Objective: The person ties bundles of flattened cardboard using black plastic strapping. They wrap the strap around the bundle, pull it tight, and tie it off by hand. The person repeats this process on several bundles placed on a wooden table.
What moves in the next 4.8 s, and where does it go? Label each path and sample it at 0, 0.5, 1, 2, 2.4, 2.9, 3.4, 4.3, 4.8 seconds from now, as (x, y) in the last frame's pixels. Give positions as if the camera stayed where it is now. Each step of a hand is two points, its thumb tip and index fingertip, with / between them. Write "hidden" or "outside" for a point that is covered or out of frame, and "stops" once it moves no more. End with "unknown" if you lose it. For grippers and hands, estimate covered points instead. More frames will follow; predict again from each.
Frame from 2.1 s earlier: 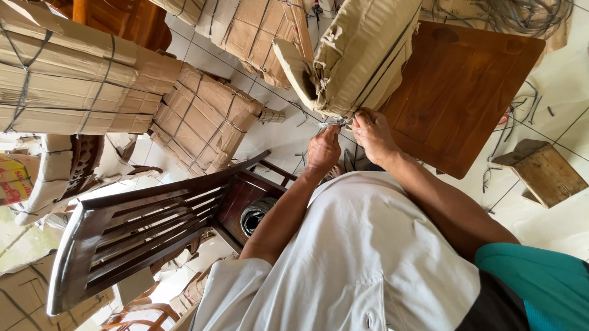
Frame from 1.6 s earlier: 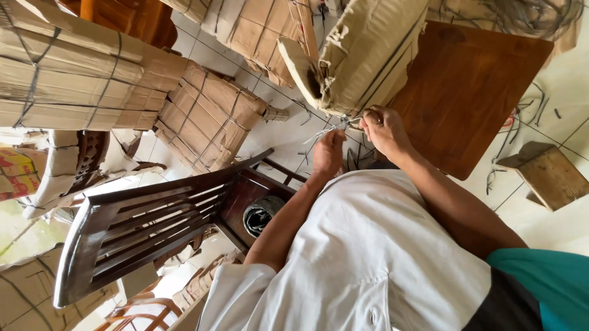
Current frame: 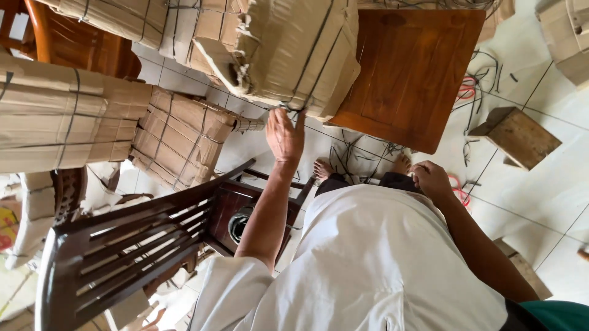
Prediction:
black plastic strap: (324, 66) (317, 63) (315, 69) (308, 62) (310, 63) (308, 70) (300, 70) stops
left hand: (305, 113)/(287, 115) (300, 114)/(298, 117) (300, 115)/(302, 115) (308, 108)/(310, 116) (314, 106)/(310, 118) (320, 111)/(304, 120) (403, 138)/(388, 153) (421, 165)/(418, 170) (422, 176)/(417, 182)
right hand: (415, 168)/(412, 171) (496, 162)/(493, 165) (509, 167)/(504, 169) (509, 179)/(503, 181) (489, 182)/(486, 184) (494, 152)/(490, 154) (558, 112)/(548, 117) (556, 119)/(548, 121) (547, 108)/(541, 109)

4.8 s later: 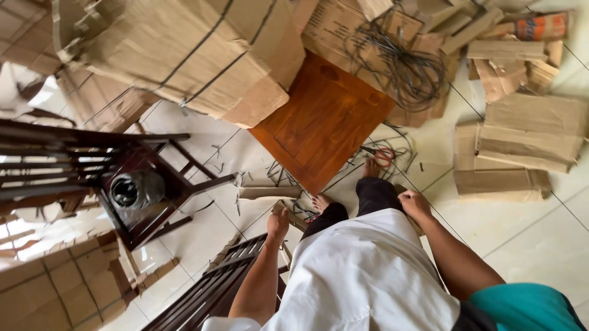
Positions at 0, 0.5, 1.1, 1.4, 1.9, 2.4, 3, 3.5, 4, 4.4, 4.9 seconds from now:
black plastic strap with knotted end: hidden hidden (380, 86) (379, 83) (405, 85) (325, 99) (274, 130) (317, 96) (303, 125) (319, 110) (341, 115)
left hand: (287, 206)/(286, 211) (355, 119)/(347, 114) (364, 109)/(355, 101) (364, 109)/(355, 99) (377, 111)/(376, 83) (234, 105)/(240, 120) (148, 156)/(167, 162) (204, 138)/(213, 150) (316, 141)/(308, 115) (292, 129)/(298, 137) (351, 133)/(351, 127)
right hand: (399, 195)/(399, 195) (406, 140)/(403, 142) (386, 101)/(382, 103) (386, 99)/(388, 100) (415, 109)/(411, 101) (409, 97)/(402, 104) (401, 100)/(373, 108) (432, 65)/(431, 54) (308, 125)/(303, 117) (354, 94)/(349, 85) (332, 154)/(326, 138)

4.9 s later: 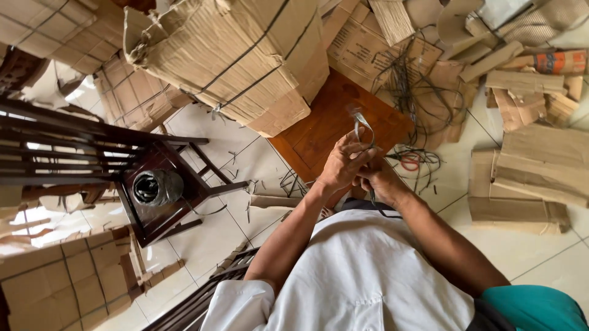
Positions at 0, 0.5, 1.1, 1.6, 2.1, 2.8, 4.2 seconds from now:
black plastic strap with knotted end: (366, 133) (376, 151) (517, 159) (489, 87) (437, 111) hidden hidden
black plastic strap: hidden hidden hidden hidden hidden (419, 63) (424, 142)
left hand: (376, 150)/(375, 145) (340, 158)/(343, 161) (341, 159)/(343, 164) (396, 104)/(394, 108) (387, 95)/(367, 87) (392, 91)/(372, 82) (392, 121)/(400, 131)
right hand: (354, 169)/(349, 154) (392, 182)/(391, 192) outside (504, 107)/(509, 114) (442, 108)/(443, 112) (415, 71)/(416, 65) (466, 164)/(459, 162)

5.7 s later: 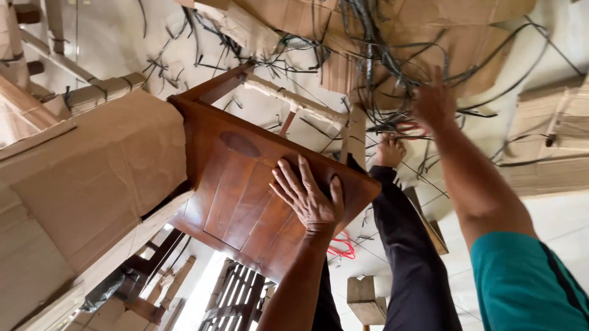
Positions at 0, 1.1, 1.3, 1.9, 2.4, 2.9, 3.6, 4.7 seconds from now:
long black plastic strap: (414, 92) hidden outside outside outside outside hidden outside
left hand: (338, 177)/(300, 157) outside outside outside outside outside outside (7, 286)/(23, 285)
right hand: (413, 104)/(415, 92) outside outside outside outside outside unknown

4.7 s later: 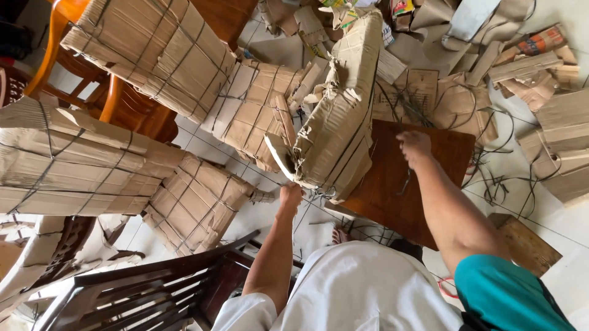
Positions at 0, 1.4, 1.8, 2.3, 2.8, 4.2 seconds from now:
long black plastic strap: (375, 83) (370, 150) (364, 165) (365, 167) (365, 165) (356, 172)
left hand: (297, 187)/(302, 190) (353, 246)/(353, 252) (362, 242)/(366, 247) (341, 228)/(347, 230) (333, 206)/(352, 202) (331, 228)/(335, 224)
right hand: (402, 135)/(401, 138) (373, 198)/(365, 204) (347, 219)/(343, 229) (351, 218)/(350, 228) (351, 218)/(346, 222) (334, 214)/(337, 224)

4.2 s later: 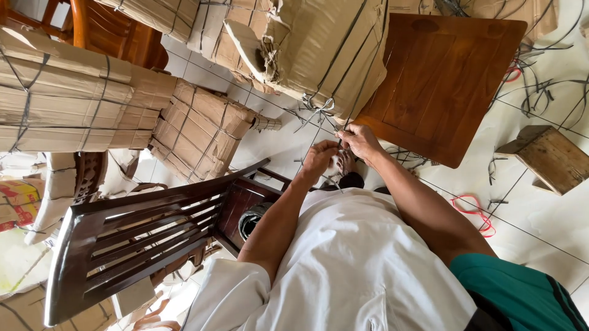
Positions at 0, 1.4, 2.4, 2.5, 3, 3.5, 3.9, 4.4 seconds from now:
left hand: (336, 150)/(339, 146) (338, 128)/(340, 129) (323, 122)/(323, 124) (321, 120)/(321, 125) (316, 119)/(312, 130) (307, 113)/(312, 117) (318, 117)/(309, 116) (320, 123)/(324, 126)
right hand: (337, 134)/(341, 145) (349, 122)/(342, 109) (362, 97)/(357, 101) (361, 94)/(357, 97) (350, 109)/(347, 109) (337, 116)/(343, 127) (342, 120)/(349, 127) (350, 124)/(359, 135)

